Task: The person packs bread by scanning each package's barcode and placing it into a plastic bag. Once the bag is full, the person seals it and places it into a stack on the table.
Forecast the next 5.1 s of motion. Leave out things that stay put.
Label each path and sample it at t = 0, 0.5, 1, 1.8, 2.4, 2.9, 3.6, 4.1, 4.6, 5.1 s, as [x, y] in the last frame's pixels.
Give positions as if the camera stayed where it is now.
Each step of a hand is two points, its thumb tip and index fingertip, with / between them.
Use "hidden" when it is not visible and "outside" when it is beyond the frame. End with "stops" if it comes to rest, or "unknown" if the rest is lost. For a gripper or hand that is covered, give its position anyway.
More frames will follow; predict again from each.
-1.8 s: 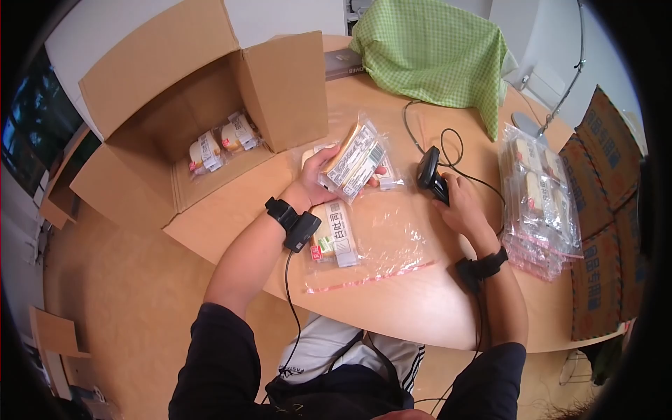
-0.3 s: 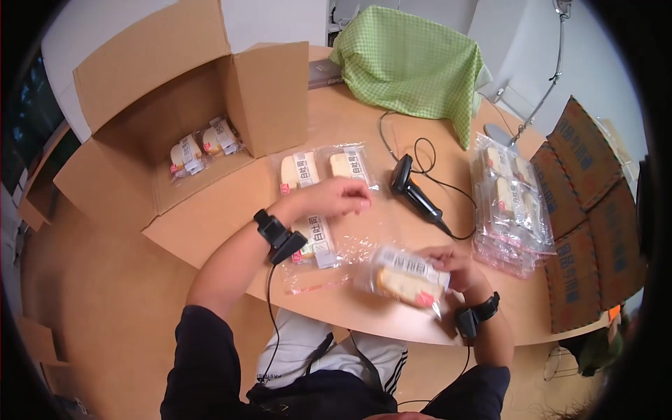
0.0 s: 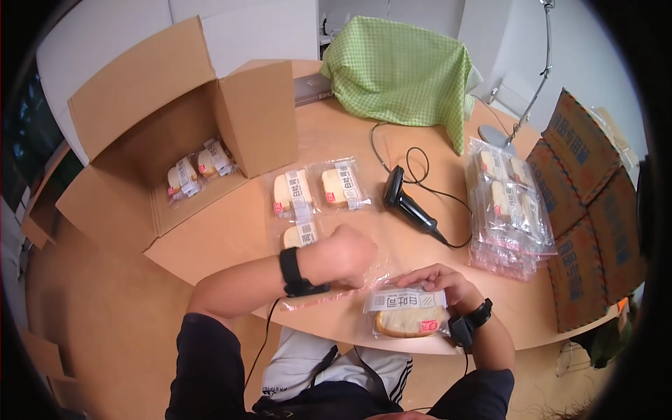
wrapped toast slice: [408, 313] [397, 315] [397, 318] [393, 315] [392, 292] [383, 269] [356, 231] [347, 226] [350, 241] [352, 234]
clear zip bag of toast packs: [326, 229] [331, 219] [333, 217] [328, 222] [327, 215] [326, 217] [308, 222] [299, 221] [305, 236] [317, 226]
left hand: [352, 277]/[351, 260] [350, 270]/[350, 263] [345, 280]/[344, 274] [349, 273]/[348, 271] [356, 251]/[352, 250] [351, 258]/[346, 257] [346, 283]/[354, 276] [354, 281]/[358, 273] [331, 217]/[326, 212] [288, 244]/[290, 217]
right hand: [429, 290]/[399, 284] [421, 293]/[398, 282] [425, 299]/[401, 290] [425, 298]/[401, 291] [434, 288]/[411, 283] [407, 292]/[397, 269] [380, 260]/[370, 224] [365, 269]/[356, 242] [354, 269]/[351, 238] [374, 270]/[363, 243]

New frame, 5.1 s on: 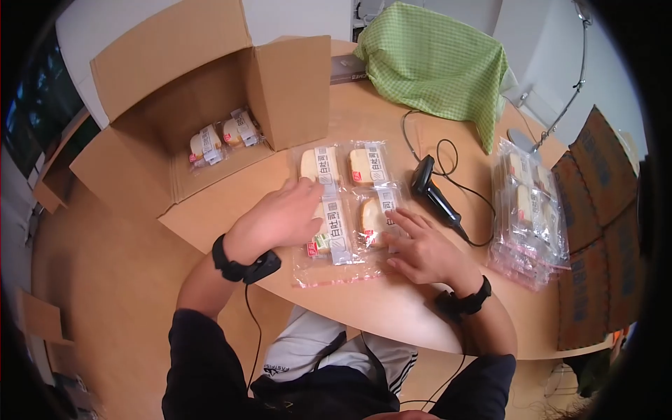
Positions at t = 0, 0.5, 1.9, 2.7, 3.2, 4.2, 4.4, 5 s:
wrapped toast slice: [378, 218] [384, 221] [554, 145] [555, 218] stops
clear zip bag of toast packs: [349, 205] [350, 203] [501, 119] [531, 193] [537, 198] stops
clear zip bag with red strip: hidden hidden hidden hidden hidden [365, 147] [359, 159] [370, 228]
left hand: [313, 221]/[318, 194] [299, 218]/[295, 198] [508, 119]/[502, 99] [531, 202]/[529, 201] [529, 216]/[518, 197] [361, 189]/[362, 184] [350, 194]/[345, 192] [325, 257]/[326, 249]
right hand: [397, 258]/[389, 229] [403, 222]/[410, 204] [577, 158]/[567, 133] [570, 229]/[570, 221] [576, 238]/[582, 232] [429, 240]/[431, 223] [430, 236]/[432, 217] [442, 224]/[445, 213]

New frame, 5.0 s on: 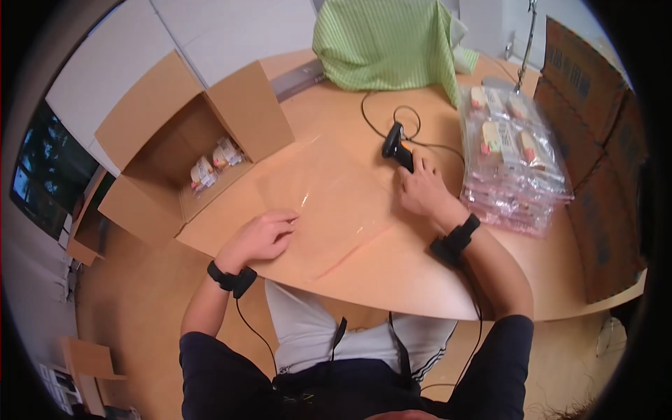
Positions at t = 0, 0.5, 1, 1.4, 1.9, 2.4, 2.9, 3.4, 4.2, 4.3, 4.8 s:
black barcode scanner: [399, 150] [399, 150] [399, 150] [399, 150] [399, 150] [399, 150] [399, 150] [376, 148] [348, 117] [338, 126] [339, 137]
clear zip bag with red strip: [326, 205] [332, 208] [335, 227] [318, 232] stops
wrapped toast slice: [202, 172] [202, 172] [202, 172] [202, 172] [198, 172] [197, 168] [264, 141] [324, 150] stops
left hand: [289, 237]/[292, 230] [328, 265]/[335, 242] [301, 267]/[311, 257] [229, 189]/[224, 178] [220, 167]/[198, 164] [197, 167]/[186, 168] [232, 155]/[270, 135] [312, 159]/[319, 138] stops
right hand: [404, 187]/[407, 176] [402, 191]/[406, 177] [400, 194]/[402, 175] [401, 194]/[403, 175] [401, 196]/[402, 176] [401, 195]/[402, 174] [400, 195]/[401, 176] [399, 193]/[397, 153] [375, 135]/[378, 124] [370, 143]/[372, 133] [373, 153]/[375, 143]

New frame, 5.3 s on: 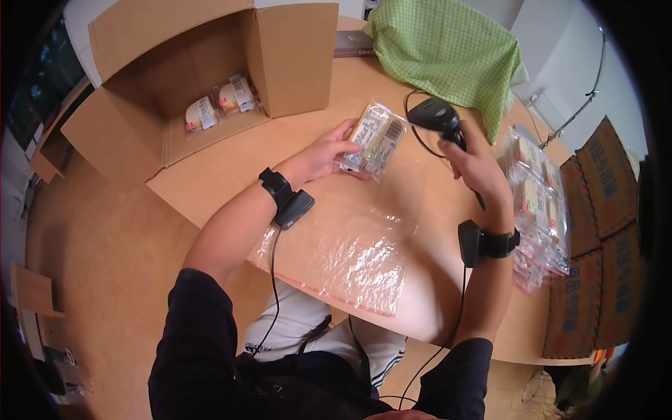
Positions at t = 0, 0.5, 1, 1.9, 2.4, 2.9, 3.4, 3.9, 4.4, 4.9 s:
black barcode scanner: [442, 123] [452, 141] [453, 144] [463, 164] stops
wrapped toast slice: [374, 139] [375, 140] [374, 140] [382, 143] [379, 142] [379, 142] [382, 145] [383, 145] [421, 152] [389, 228]
left hand: [361, 146]/[368, 125] [362, 147]/[368, 125] [361, 147]/[367, 125] [363, 149]/[369, 125] [360, 150]/[369, 125] [360, 149]/[368, 126] [361, 150]/[369, 127] [361, 149]/[369, 126] [360, 164]/[401, 141] [347, 217]/[353, 196]
right hand: [442, 148]/[446, 142] [444, 154]/[459, 143] [444, 161]/[459, 151] [526, 410]/[409, 419] [537, 397]/outside outside [380, 261]/[396, 245] [349, 229]/[324, 212] [435, 150]/[424, 136] [413, 215]/[386, 171]

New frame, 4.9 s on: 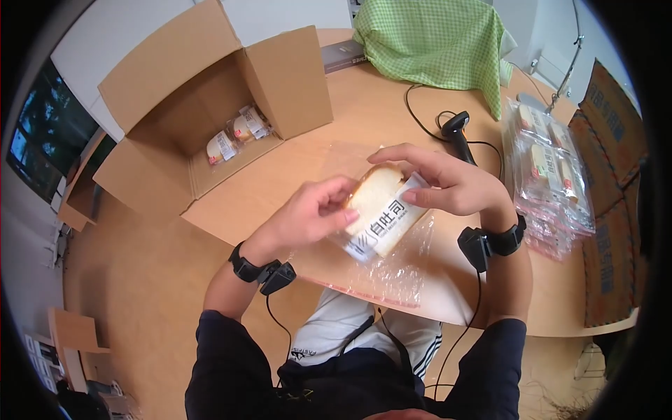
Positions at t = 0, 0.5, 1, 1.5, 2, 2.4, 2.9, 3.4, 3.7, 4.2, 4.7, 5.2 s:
clear zip bag with red strip: [368, 231] [368, 231] [370, 221] [362, 218] [367, 210] [364, 215] [370, 213] [366, 206] stops
wrapped toast slice: [380, 211] [362, 181] [349, 238] [330, 327] [340, 293] [355, 272] [357, 248] [354, 215] [337, 185] [329, 161] [333, 168] [333, 168]
left hand: [354, 212]/[358, 193] [336, 201]/[352, 200] [315, 266]/[329, 248] [312, 257]/[331, 238] [337, 232]/[335, 226] [334, 234]/[344, 217] [335, 241]/[352, 225] [337, 244]/[352, 226] [339, 243]/[355, 222] [341, 239]/[357, 217] [264, 181]/[263, 167] [250, 137]/[244, 124]
right hand: [409, 199]/[377, 165] [378, 228]/[358, 192] [385, 251]/[372, 228] [359, 339]/[354, 317] [370, 312]/[356, 279] [354, 300]/[346, 272] [353, 282]/[352, 258] [352, 270]/[354, 257] [339, 263]/[339, 230] [324, 241]/[319, 204] [341, 320]/[333, 300] [372, 218]/[371, 197]

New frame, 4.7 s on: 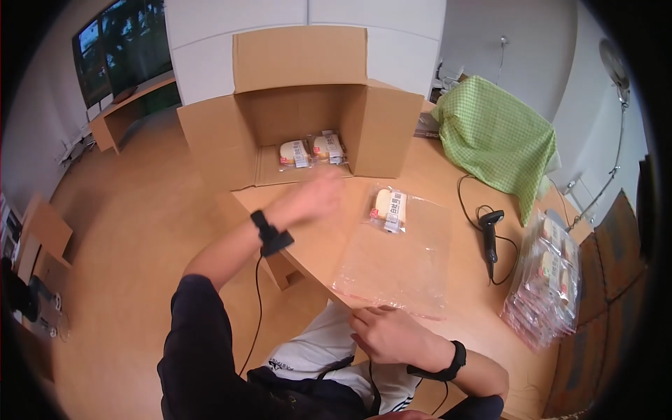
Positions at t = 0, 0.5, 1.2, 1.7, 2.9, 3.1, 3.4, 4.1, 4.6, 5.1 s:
black barcode scanner: [489, 233] [489, 233] [489, 233] [489, 233] [485, 202] [479, 205] [478, 204] [488, 211] [486, 222] [488, 222]
wrapped toast slice: [328, 148] [329, 147] [324, 161] [440, 195] [427, 194] [425, 190] [425, 189] [426, 193] stops
left hand: [336, 199]/[341, 188] [328, 158]/[327, 145] [308, 151]/[309, 152] [423, 183]/[430, 183] [419, 200]/[424, 196] stops
right hand: [360, 337]/[360, 318] [425, 260]/[427, 245] [450, 251]/[452, 235] [456, 209]/[453, 201] [489, 222]/[485, 207] [486, 227]/[482, 215] [483, 226]/[480, 218] [485, 219]/[492, 214] [478, 238]/[492, 221] [478, 234]/[497, 222]

